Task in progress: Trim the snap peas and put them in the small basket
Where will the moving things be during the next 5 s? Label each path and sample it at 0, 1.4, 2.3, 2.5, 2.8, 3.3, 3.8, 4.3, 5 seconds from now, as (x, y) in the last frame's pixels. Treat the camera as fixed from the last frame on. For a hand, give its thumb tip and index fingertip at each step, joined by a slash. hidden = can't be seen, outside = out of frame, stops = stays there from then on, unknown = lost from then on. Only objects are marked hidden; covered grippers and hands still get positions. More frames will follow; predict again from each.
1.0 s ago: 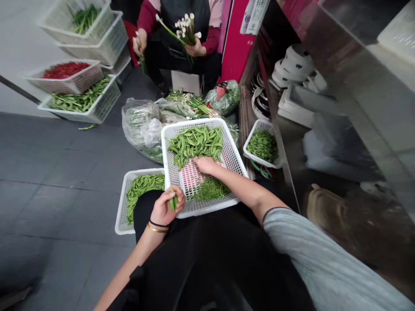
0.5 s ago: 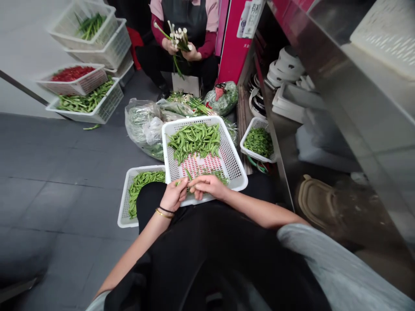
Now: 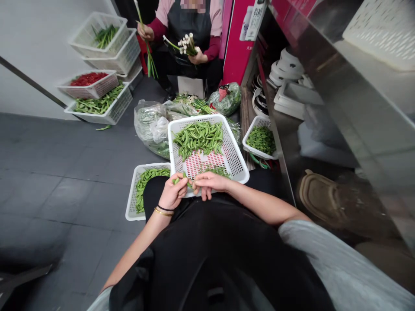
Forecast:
handful of green snap peas: (180, 181) (190, 185) (178, 174) (184, 167) (186, 159) (185, 162) (175, 162) (179, 171) (189, 174)
left hand: (186, 179)/(185, 180) (194, 188)/(189, 190) (191, 168)/(185, 173) (189, 158)/(185, 165) (188, 151)/(184, 158) (192, 156)/(189, 162) (174, 153)/(180, 156) (188, 162)/(190, 163) (195, 166)/(191, 171)
right hand: (194, 182)/(193, 186) (198, 189)/(201, 189) (185, 168)/(189, 170) (190, 158)/(192, 163) (190, 150)/(190, 157) (191, 158)/(194, 163) (207, 154)/(203, 151) (196, 165)/(195, 164) (198, 163)/(200, 166)

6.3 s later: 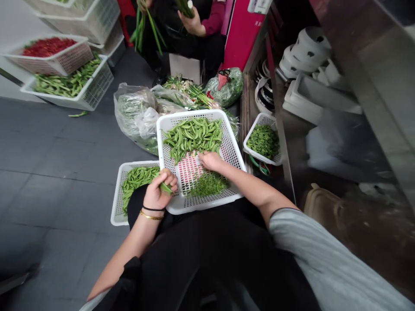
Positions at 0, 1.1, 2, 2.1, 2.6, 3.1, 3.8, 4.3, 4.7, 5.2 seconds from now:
handful of green snap peas: (165, 187) (182, 190) (183, 204) (182, 206) (176, 201) (163, 192) (183, 200) (187, 205) (148, 194) (161, 200)
left hand: (167, 175)/(166, 178) (188, 184)/(185, 185) (193, 201)/(193, 198) (193, 201)/(194, 198) (190, 196)/(188, 195) (171, 184)/(173, 181) (194, 200)/(191, 200) (199, 215)/(195, 215) (148, 181)/(153, 184) (173, 188)/(172, 191)
right hand: (203, 161)/(202, 157) (195, 198)/(190, 193) (209, 186)/(208, 191) (212, 181)/(210, 183) (195, 194)/(194, 199) (202, 159)/(199, 157) (204, 195)/(203, 191) (197, 205)/(202, 206) (204, 194)/(204, 193) (185, 170)/(185, 168)

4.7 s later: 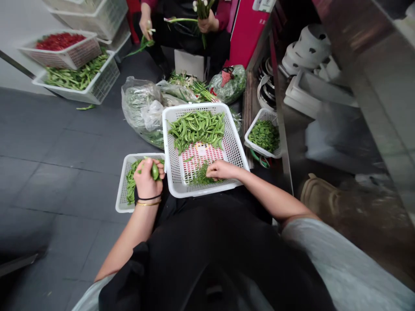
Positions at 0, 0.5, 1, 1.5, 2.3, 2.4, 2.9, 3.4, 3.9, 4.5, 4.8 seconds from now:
handful of green snap peas: (154, 172) (166, 179) (185, 183) (181, 190) (171, 176) (176, 178) (180, 180) (188, 190) (185, 186) (190, 191) (197, 207)
left hand: (155, 160)/(159, 163) (177, 169)/(176, 172) (194, 172)/(189, 176) (195, 187)/(196, 181) (176, 166)/(174, 163) (182, 170)/(182, 168) (190, 168)/(189, 169) (198, 184)/(196, 182) (191, 175)/(188, 177) (201, 193)/(199, 192) (206, 212)/(205, 215)
right hand: (205, 179)/(206, 178) (188, 159)/(187, 157) (198, 179)/(194, 178) (218, 162)/(217, 161) (213, 152)/(218, 151) (213, 147)/(217, 147) (207, 151)/(208, 151) (201, 188)/(203, 193) (193, 185)/(194, 187) (200, 189)/(205, 190) (211, 204)/(218, 206)

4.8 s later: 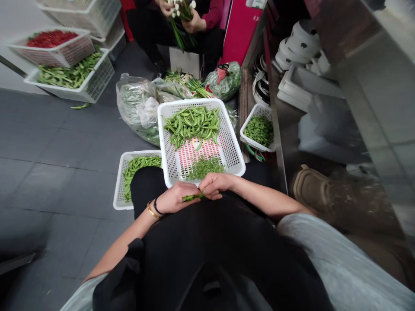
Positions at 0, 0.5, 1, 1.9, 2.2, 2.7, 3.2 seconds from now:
handful of green snap peas: (191, 197) (151, 166) (171, 176) (183, 182) (172, 173) (166, 174) (178, 181)
left hand: (200, 201)/(199, 204) (152, 156)/(157, 159) (181, 165)/(181, 167) (193, 183)/(195, 181) (177, 167)/(176, 166) (176, 167)/(174, 168) (187, 174)/(185, 172)
right hand: (204, 192)/(212, 196) (208, 174)/(205, 168) (193, 150)/(193, 151) (197, 178)/(200, 180) (197, 169)/(195, 177) (211, 145)/(213, 143) (189, 174)/(192, 174)

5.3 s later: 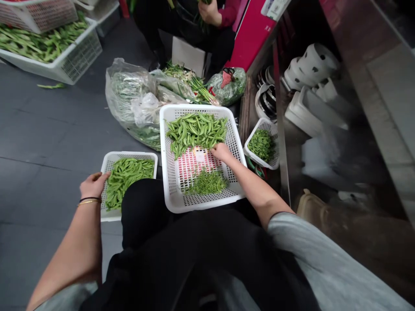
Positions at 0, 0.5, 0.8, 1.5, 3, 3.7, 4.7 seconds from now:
handful of green snap peas: hidden (197, 199) (202, 215) hidden (207, 194) (208, 184) (191, 183)
left hand: (113, 172)/(107, 175) (204, 186)/(203, 186) (216, 199)/(205, 168) (199, 190)/(193, 178) (213, 189)/(206, 190) (215, 199)/(210, 200) (204, 182)/(201, 180)
right hand: (212, 149)/(214, 153) (204, 201)/(207, 203) (213, 198)/(213, 200) (221, 194)/(218, 184) (211, 200)/(215, 203) (214, 186)/(217, 195) (206, 188)/(210, 189)

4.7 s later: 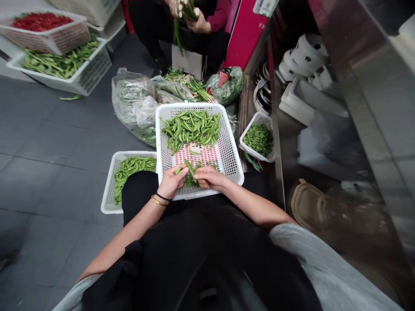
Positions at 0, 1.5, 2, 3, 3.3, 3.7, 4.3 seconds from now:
handful of green snap peas: (180, 171) (188, 190) (183, 181) (185, 183) (185, 203) (170, 178) (182, 183)
left hand: (191, 169)/(190, 169) (189, 191)/(189, 190) (183, 170)/(183, 176) (192, 179)/(191, 183) (194, 198)/(194, 203) (180, 174)/(175, 176) (193, 184)/(189, 184)
right hand: (194, 176)/(199, 178) (191, 183)/(196, 185) (196, 171)/(198, 175) (192, 184)/(195, 183) (196, 200)/(202, 200) (211, 171)/(214, 177) (195, 178)/(197, 181)

